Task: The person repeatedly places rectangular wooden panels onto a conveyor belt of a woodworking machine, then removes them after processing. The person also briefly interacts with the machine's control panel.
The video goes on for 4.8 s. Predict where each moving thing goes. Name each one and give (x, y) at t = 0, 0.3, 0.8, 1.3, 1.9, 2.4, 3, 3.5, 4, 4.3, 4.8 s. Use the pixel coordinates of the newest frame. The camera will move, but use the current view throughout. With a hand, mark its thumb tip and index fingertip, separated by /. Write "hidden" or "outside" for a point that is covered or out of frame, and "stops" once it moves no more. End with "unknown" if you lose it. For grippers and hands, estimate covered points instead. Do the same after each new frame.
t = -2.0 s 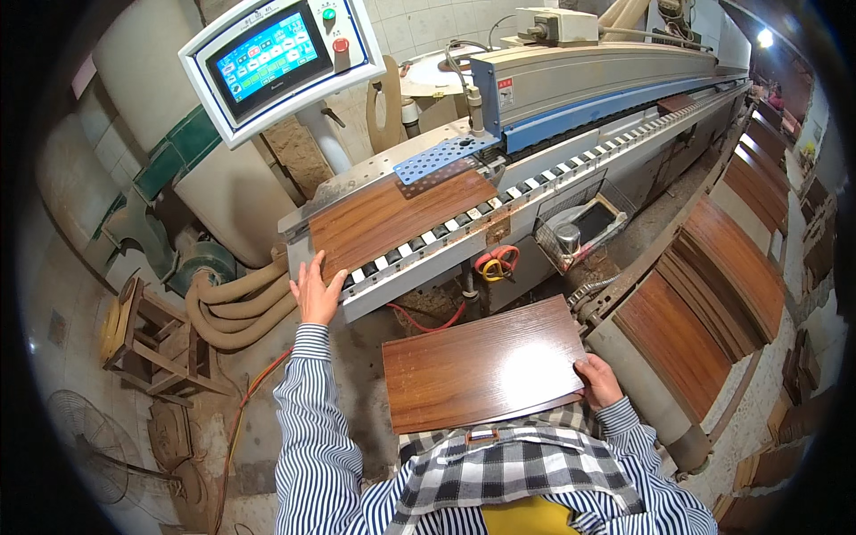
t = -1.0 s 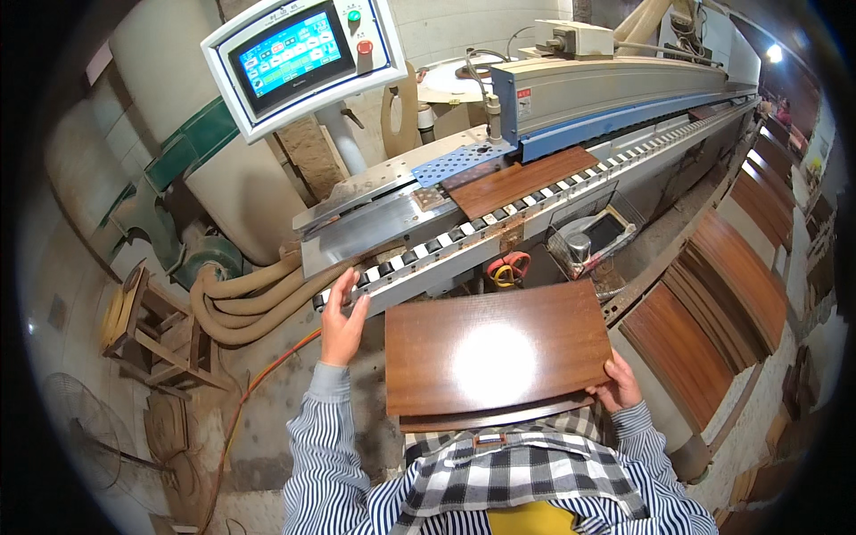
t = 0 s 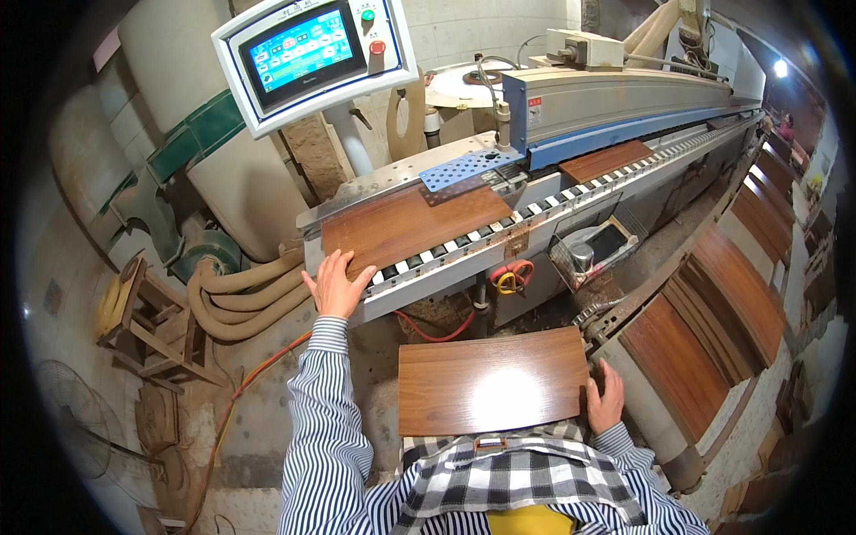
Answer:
brown wooden panel: (415, 225) (421, 222) (420, 223) (421, 223) (421, 223) (435, 223) (452, 218) (486, 203) (649, 150) stops
brown wooden panel: (492, 383) (492, 382) (496, 376) (493, 379) (494, 379) (493, 376) (493, 376) (493, 377) (497, 373) (489, 320) (429, 250)
right hand: (591, 382)/(604, 361) (581, 382)/(589, 379) (592, 370)/(588, 373) (585, 375)/(578, 377) (584, 376)/(578, 376) (584, 375)/(575, 375) (582, 377)/(574, 375) (580, 380)/(574, 372) (593, 385)/(583, 367) (599, 349)/(586, 327) (556, 289)/(540, 277)

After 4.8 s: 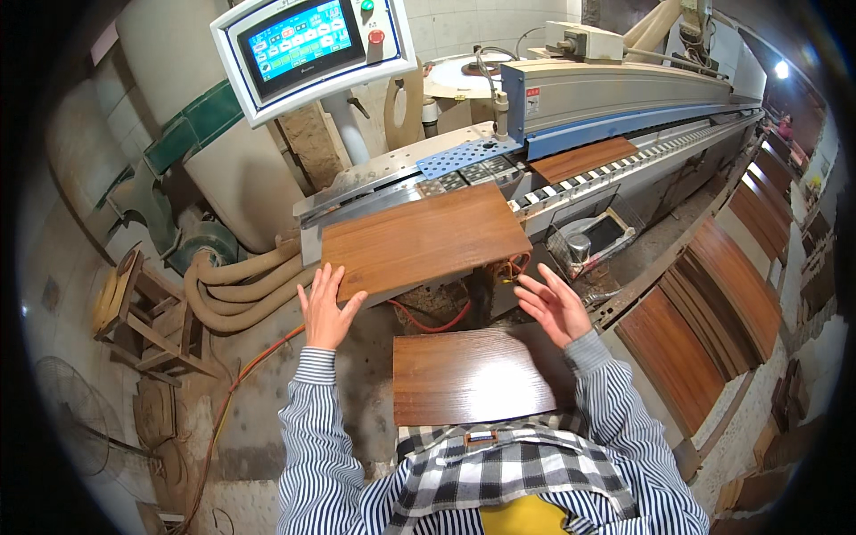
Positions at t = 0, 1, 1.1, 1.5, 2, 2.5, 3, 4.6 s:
brown wooden panel: (425, 241) (417, 207) (418, 207) (422, 208) (428, 209) (440, 206) (466, 196) (701, 129)
brown wooden panel: (481, 379) (493, 370) (494, 369) (492, 365) (492, 365) (494, 365) (493, 365) (417, 214)
left hand: (362, 296)/(338, 270) (371, 258)/(337, 238) unknown
right hand: (553, 278)/(538, 267) (579, 372)/(589, 372) (582, 372)/(593, 370) (584, 366)/(575, 365) (581, 368)/(573, 367) (581, 368)/(572, 367) (579, 370)/(571, 368) (585, 350)/(588, 334)

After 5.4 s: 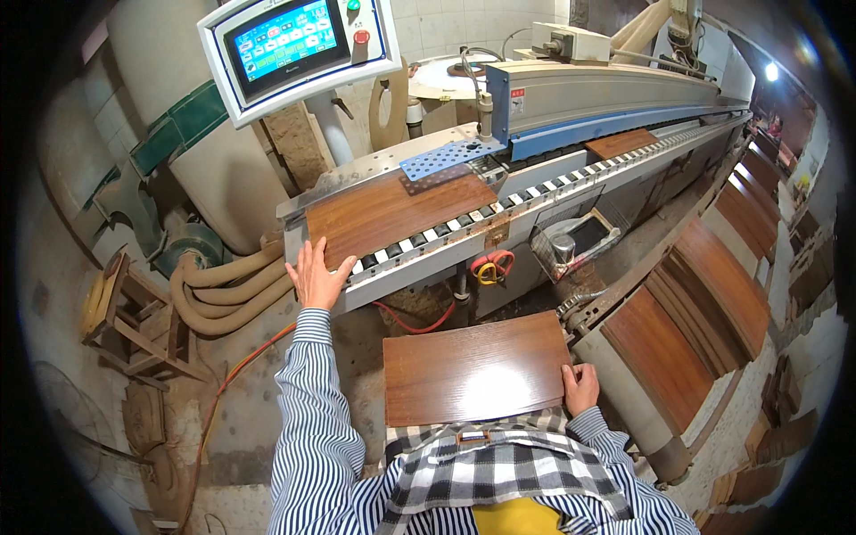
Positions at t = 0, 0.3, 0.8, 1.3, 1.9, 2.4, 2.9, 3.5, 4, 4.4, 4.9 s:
brown wooden panel: hidden hidden (398, 214) (404, 215) (421, 209) (464, 194) (645, 137) stops
brown wooden panel: (475, 370) (476, 368) (475, 368) (476, 368) (477, 368) (480, 366) (481, 323) (402, 238) (398, 213) stops
right hand: (567, 368)/(576, 371) (569, 366)/(563, 367) (568, 371)/(559, 367) (567, 370)/(560, 370) (566, 371)/(558, 370) (569, 374)/(561, 361) (588, 352)/(577, 333) (541, 296)/(529, 282) (567, 373)/(567, 374) (565, 367)/(561, 369) (563, 369)/(557, 373)

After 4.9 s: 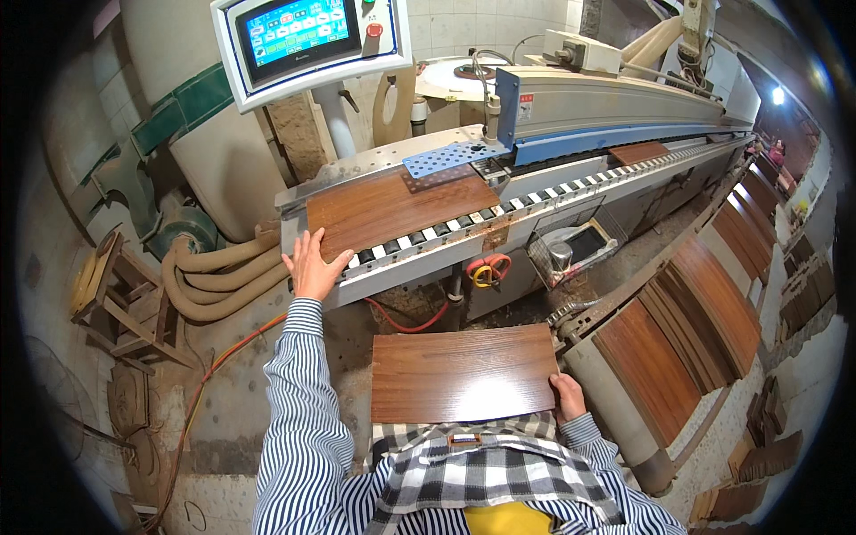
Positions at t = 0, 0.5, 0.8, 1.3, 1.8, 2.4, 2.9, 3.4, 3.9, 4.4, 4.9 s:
brown wooden panel: (404, 208) (405, 209) (413, 210) (430, 209) (467, 197) (559, 174) stops
brown wooden panel: (464, 374) (467, 375) (470, 373) (477, 371) (481, 370) (487, 353) (421, 264) (391, 214) stops
right hand: (553, 377)/(547, 380) (551, 379)/(546, 380) (550, 381)/(545, 380) (549, 382)/(542, 379) (549, 385)/(544, 375) (573, 384)/(567, 358) (531, 277)/(515, 262) (522, 390)/(527, 357) (517, 419)/(527, 380) stops

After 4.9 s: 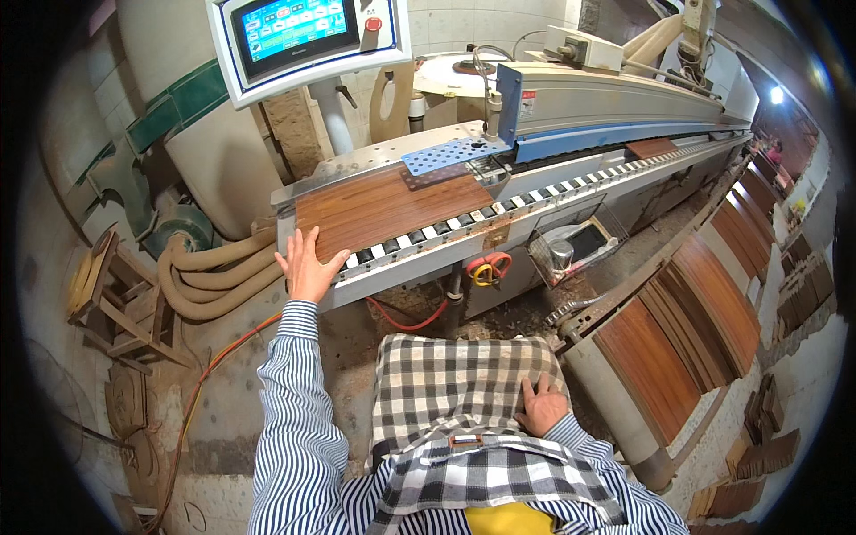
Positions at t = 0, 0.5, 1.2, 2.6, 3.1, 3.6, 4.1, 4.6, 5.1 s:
brown wooden panel: (393, 209) (395, 213) (401, 213) (678, 161) stops
brown wooden panel: (647, 368) (647, 368) (647, 368) (641, 367) (638, 386) (562, 373) (482, 383) (500, 372) (467, 295)
left hand: (346, 254)/(312, 230) (327, 265)/(300, 241) (323, 263)/(302, 244) (591, 344)/(583, 321) (593, 362)/(579, 361) (446, 381)/(442, 377) (360, 407)/(357, 400) (376, 404)/(354, 385) (349, 359)/(325, 325)
right hand: (519, 417)/(528, 379) (519, 416)/(527, 380) (519, 416)/(527, 380) (675, 427)/(675, 427) (672, 438)/(671, 438) (609, 393)/(611, 386) (547, 377)/(549, 376) (555, 390)/(556, 378) (560, 309)/(546, 295)

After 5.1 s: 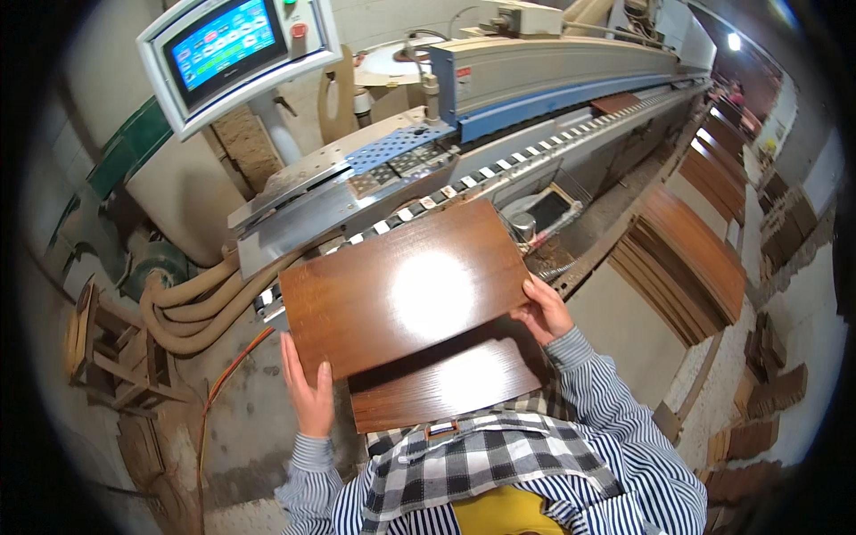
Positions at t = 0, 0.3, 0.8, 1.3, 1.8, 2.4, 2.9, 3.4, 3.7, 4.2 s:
brown wooden panel: (405, 292) (340, 244) (321, 221) (342, 211) (503, 138) stops
brown wooden panel: (451, 380) (451, 380) (451, 380) (443, 369) (446, 364) (403, 282) (347, 226) (348, 207) stops
left hand: (326, 366)/(297, 337) (299, 310)/(279, 284) (290, 272)/(269, 257) (310, 257)/(293, 244) (359, 227)/(334, 206) (335, 334)/(311, 294) (305, 284)/(281, 264) (307, 262)/(276, 242) stops
right hand: (526, 283)/(511, 270) (484, 226)/(467, 224) (534, 358)/(545, 342) (545, 352)/(550, 357) (554, 355)/(542, 344) (534, 288)/(522, 271) (513, 297)/(507, 285) (528, 356)/(540, 342) (532, 349)/(544, 349) (538, 347)/(532, 348)

